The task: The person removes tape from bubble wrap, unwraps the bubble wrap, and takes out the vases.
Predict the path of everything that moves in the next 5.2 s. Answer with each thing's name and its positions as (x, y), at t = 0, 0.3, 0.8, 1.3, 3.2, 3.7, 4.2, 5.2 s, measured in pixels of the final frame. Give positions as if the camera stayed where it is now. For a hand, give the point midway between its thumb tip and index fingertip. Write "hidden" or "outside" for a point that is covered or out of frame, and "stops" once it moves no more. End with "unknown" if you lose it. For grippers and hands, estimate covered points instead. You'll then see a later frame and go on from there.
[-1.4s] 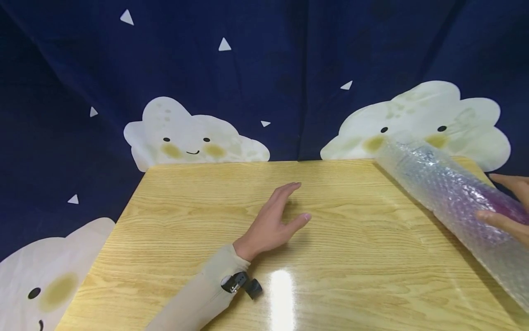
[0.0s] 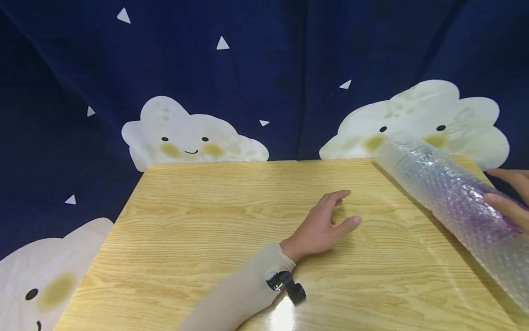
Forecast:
bubble-wrapped purple vase: (467, 209) (467, 209) (467, 209) (467, 209) (461, 209) (461, 209) (460, 210) (455, 211)
left hand: (356, 203) (371, 206) (386, 205) (403, 199) (442, 199) (442, 200) (440, 199) (436, 202)
right hand: (489, 178) (486, 176) (487, 176) (482, 176) (483, 185) (483, 186) (480, 187) (472, 189)

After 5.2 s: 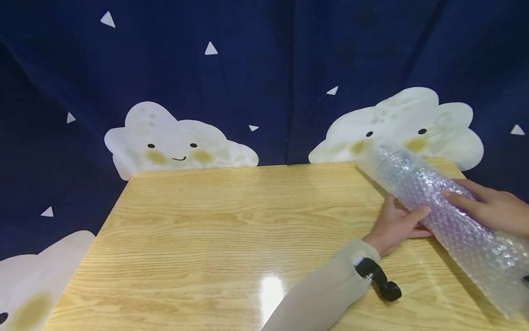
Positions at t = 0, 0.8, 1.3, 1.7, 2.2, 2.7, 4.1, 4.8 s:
bubble-wrapped purple vase: (440, 210) (432, 211) (425, 211) (419, 212) (411, 214) (399, 215) (367, 223) (352, 228)
left hand: (422, 202) (413, 204) (406, 204) (401, 207) (389, 208) (373, 208) (342, 207) (329, 210)
right hand: (454, 188) (446, 191) (436, 192) (431, 194) (421, 195) (410, 197) (376, 203) (364, 213)

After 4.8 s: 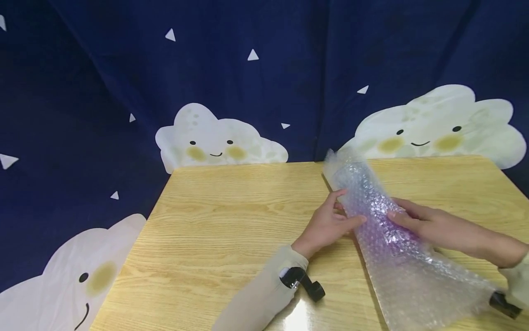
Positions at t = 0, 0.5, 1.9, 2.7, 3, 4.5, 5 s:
bubble-wrapped purple vase: (381, 221) (366, 225) (339, 227) stops
left hand: (359, 202) (349, 203) (329, 203) (324, 202) (323, 197) (328, 194) (328, 194)
right hand: (393, 206) (381, 214) (356, 215) (353, 213) (352, 202) (345, 194) (345, 195)

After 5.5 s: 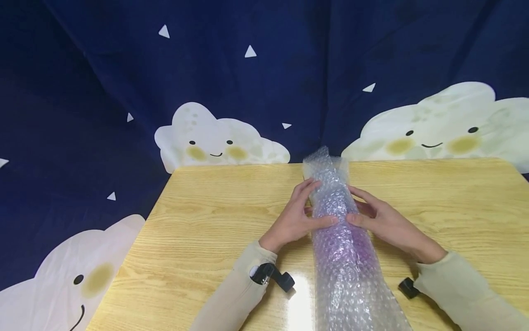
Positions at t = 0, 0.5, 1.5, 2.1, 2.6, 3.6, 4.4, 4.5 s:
right hand: (349, 200) (349, 200) (350, 200) (350, 201) (351, 192) (352, 173) (352, 180) (352, 180)

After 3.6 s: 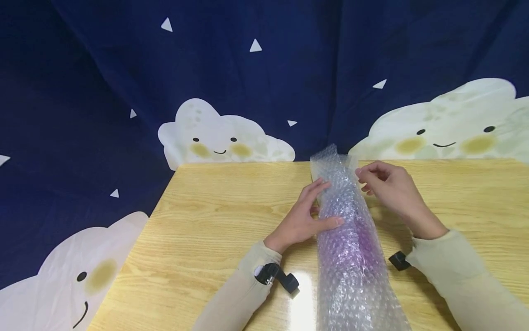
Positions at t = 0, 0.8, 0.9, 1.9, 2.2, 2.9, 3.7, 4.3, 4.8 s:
right hand: (359, 173) (359, 180) (359, 180) (356, 185) (354, 188) (353, 187) (360, 180) (354, 188) (355, 190)

